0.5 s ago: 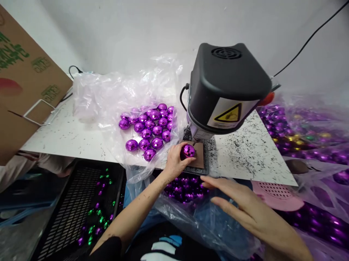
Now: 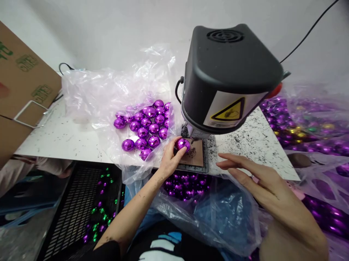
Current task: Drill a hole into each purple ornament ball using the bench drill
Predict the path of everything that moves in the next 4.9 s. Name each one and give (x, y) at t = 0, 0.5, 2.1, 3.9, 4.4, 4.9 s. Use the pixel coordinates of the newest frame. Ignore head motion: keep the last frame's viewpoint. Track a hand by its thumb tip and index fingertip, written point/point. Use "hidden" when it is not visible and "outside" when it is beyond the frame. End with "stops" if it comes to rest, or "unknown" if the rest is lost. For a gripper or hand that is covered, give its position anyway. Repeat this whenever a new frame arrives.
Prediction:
drill feed lever with red grip: (274, 91) (274, 91) (242, 162) (281, 92) (277, 89) hidden
purple ornament ball: (183, 146) (190, 148) (191, 148) hidden hidden hidden
purple ornament ball: (164, 133) (164, 133) (164, 133) (153, 131) (178, 148) (191, 148)
left hand: (184, 147)/(181, 138) (193, 153)/(190, 141) (196, 154)/(191, 142) (161, 134)/(158, 123) (184, 150)/(178, 140) (195, 152)/(190, 142)
right hand: (231, 170)/(220, 155) (291, 132)/(283, 112) (230, 150)/(223, 154) (270, 67)/(254, 90) (268, 69)/(256, 90) unknown

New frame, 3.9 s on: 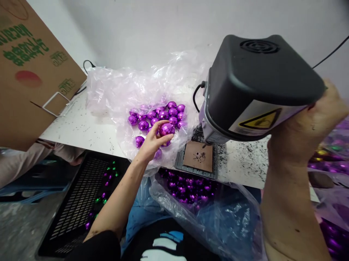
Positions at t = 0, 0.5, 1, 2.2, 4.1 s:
drill feed lever with red grip: (313, 105) (308, 101) hidden (263, 170) hidden
purple ornament ball: (167, 130) (188, 150) (201, 152) (201, 152) hidden
left hand: (174, 135)/(171, 123) (195, 153)/(189, 142) (204, 156)/(201, 145) (204, 157)/(202, 147) (168, 142)/(171, 132)

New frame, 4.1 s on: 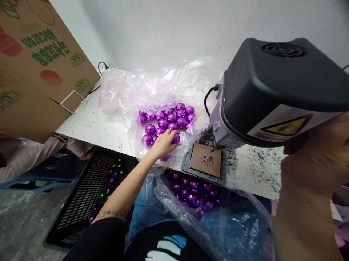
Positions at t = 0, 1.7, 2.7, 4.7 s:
drill feed lever with red grip: hidden (346, 139) (277, 178) (343, 118)
purple ornament ball: (174, 138) (210, 155) (210, 154) hidden
purple ornament ball: (165, 156) (165, 156) (165, 156) (181, 156)
left hand: (175, 143)/(178, 133) (213, 159)/(210, 149) (212, 160)/(209, 149) (182, 153)/(187, 150)
right hand: (344, 109)/(307, 123) (328, 129)/(295, 131) (257, 168)/(258, 161) outside/(300, 115)

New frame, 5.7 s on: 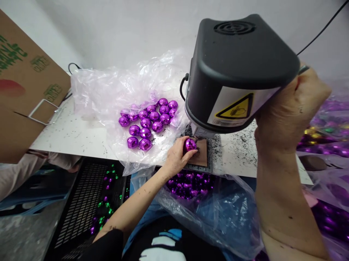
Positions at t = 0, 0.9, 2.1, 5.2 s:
drill feed lever with red grip: (292, 80) (286, 128) (252, 159) (300, 91)
purple ornament ball: (158, 126) (158, 126) (158, 126) (194, 148)
right hand: (288, 56)/(263, 90) (260, 121)/(257, 122) (233, 152)/(234, 148) (294, 75)/(260, 99)

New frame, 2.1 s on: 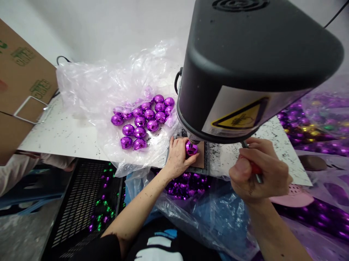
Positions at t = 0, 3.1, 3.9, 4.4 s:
drill feed lever with red grip: (253, 167) (319, 90) (326, 105) (288, 150)
purple ornament ball: (153, 125) (191, 149) stops
right hand: (232, 157)/(234, 154) (317, 70)/(266, 99) (316, 84)/(270, 108) (264, 136)/(257, 133)

